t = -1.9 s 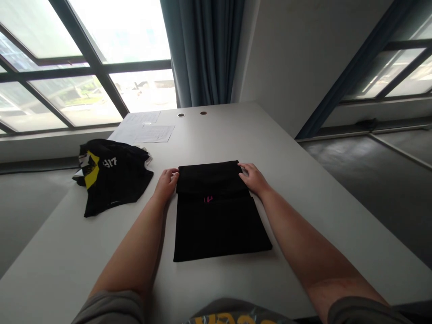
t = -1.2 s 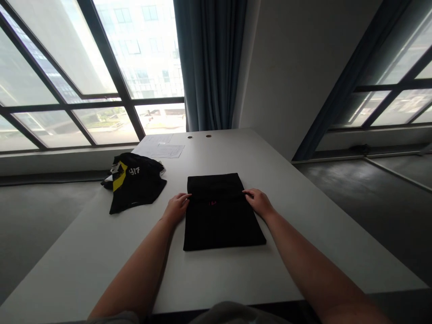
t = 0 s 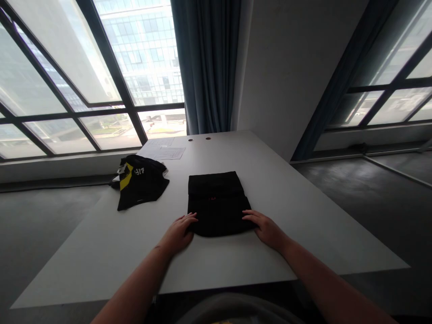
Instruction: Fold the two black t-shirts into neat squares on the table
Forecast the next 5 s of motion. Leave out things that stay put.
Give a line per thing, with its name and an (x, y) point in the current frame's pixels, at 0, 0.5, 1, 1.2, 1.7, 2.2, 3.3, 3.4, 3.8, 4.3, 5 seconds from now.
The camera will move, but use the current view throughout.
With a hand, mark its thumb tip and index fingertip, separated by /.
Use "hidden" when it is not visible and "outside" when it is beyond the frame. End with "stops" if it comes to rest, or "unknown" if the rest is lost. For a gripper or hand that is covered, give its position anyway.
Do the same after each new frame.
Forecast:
black t-shirt with small red logo: (218, 205) (219, 206) (219, 214) (223, 228) (222, 216) (222, 219) (222, 219) (223, 220) stops
left hand: (187, 233)/(197, 223) (189, 231)/(195, 220) (187, 234)/(191, 229) (182, 245)/(188, 240) (190, 198)/(191, 201) (192, 201)/(191, 201) (201, 200)/(202, 201) (200, 200)/(200, 203) (197, 201)/(195, 205) stops
right hand: (259, 228)/(242, 220) (256, 225)/(246, 218) (256, 234)/(249, 229) (267, 243)/(261, 242) (252, 201)/(251, 203) (250, 203)/(251, 198) (240, 202)/(241, 197) (244, 201)/(243, 198) stops

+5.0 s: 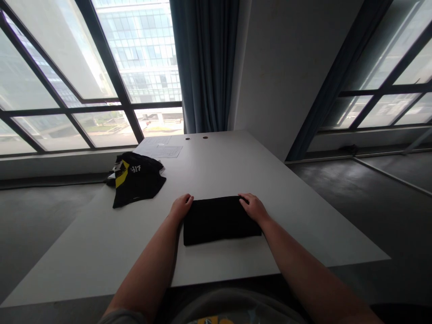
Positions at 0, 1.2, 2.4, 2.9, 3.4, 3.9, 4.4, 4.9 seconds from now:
left hand: (193, 197)/(192, 202) (191, 196)/(191, 201) (212, 216)/(213, 205) (210, 216)/(207, 203) (213, 212)/(208, 200) (225, 199)/(220, 191) (228, 209)/(229, 202) (212, 213)/(209, 202)
right hand: (241, 200)/(237, 195) (241, 199)/(238, 195) (218, 217)/(217, 205) (224, 213)/(226, 201) (230, 208)/(227, 199) (240, 206)/(232, 196) (235, 207)/(230, 195) (232, 209)/(228, 199)

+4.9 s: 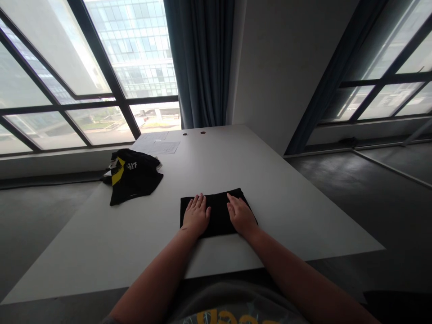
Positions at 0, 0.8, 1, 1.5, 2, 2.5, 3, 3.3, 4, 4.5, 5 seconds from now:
left hand: (209, 208)/(206, 198) (191, 205)/(193, 197) (190, 205)/(192, 196) (191, 205)/(192, 195) (192, 205)/(193, 196) (192, 205)/(192, 195) (185, 201)/(186, 195) (184, 202)/(187, 195) (185, 202)/(188, 195) (183, 200)/(184, 194) unknown
right hand: (228, 204)/(225, 194) (236, 200)/(241, 190) (235, 196)/(241, 185) (201, 195)/(203, 185) (202, 200)/(202, 190) (229, 200)/(229, 190) (234, 198)/(235, 189) (238, 195)/(236, 191) (240, 195)/(242, 194) (241, 199)/(237, 188) (238, 197)/(233, 191)

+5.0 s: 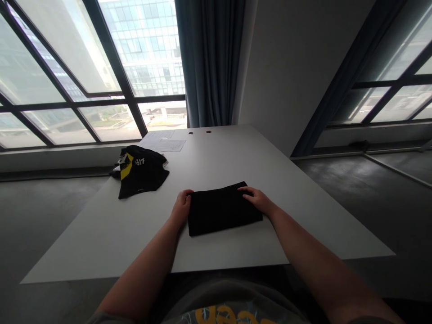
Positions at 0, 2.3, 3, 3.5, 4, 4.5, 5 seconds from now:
black t-shirt with small red logo: (222, 209) hidden (262, 145) (262, 145) (262, 146) (261, 143) (259, 140)

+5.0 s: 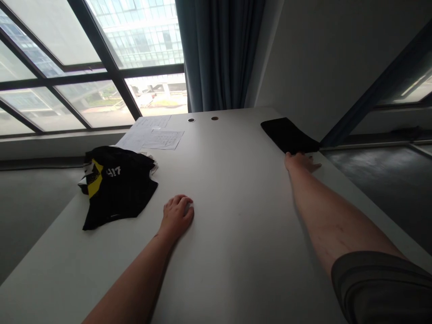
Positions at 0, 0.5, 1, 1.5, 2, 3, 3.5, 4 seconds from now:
black t-shirt with yellow and white print: (118, 184) (117, 184) (115, 180) (121, 179) (169, 196) (177, 194) (182, 196) (197, 199)
left hand: (190, 209)/(191, 204) (150, 188)/(140, 177) (135, 185)/(125, 180) (147, 190)/(141, 176) (209, 240)/(224, 223) (195, 230)/(202, 209) (193, 228)/(199, 202) (194, 226)/(197, 199)
right hand: (289, 154)/(300, 154) (280, 171)/(282, 166) (262, 203)/(259, 192) (262, 204)/(258, 192) (262, 204)/(258, 194) (225, 228)/(222, 228) (238, 212)/(238, 212) (268, 194)/(268, 193)

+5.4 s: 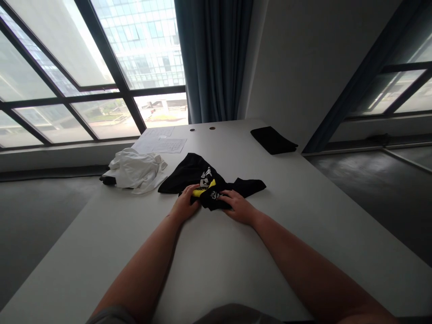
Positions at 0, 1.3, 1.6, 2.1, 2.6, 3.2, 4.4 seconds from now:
left hand: (197, 201)/(200, 185) (212, 213)/(218, 200) (209, 210)/(216, 206) (200, 199)/(200, 198) (197, 193)/(199, 194) (201, 199)/(201, 195) (204, 207)/(203, 194)
right hand: (223, 209)/(217, 199) (231, 192)/(236, 200) (229, 194)/(232, 200) (224, 213)/(219, 197) (228, 197)/(224, 196) (226, 202)/(221, 188) (219, 207)/(219, 210)

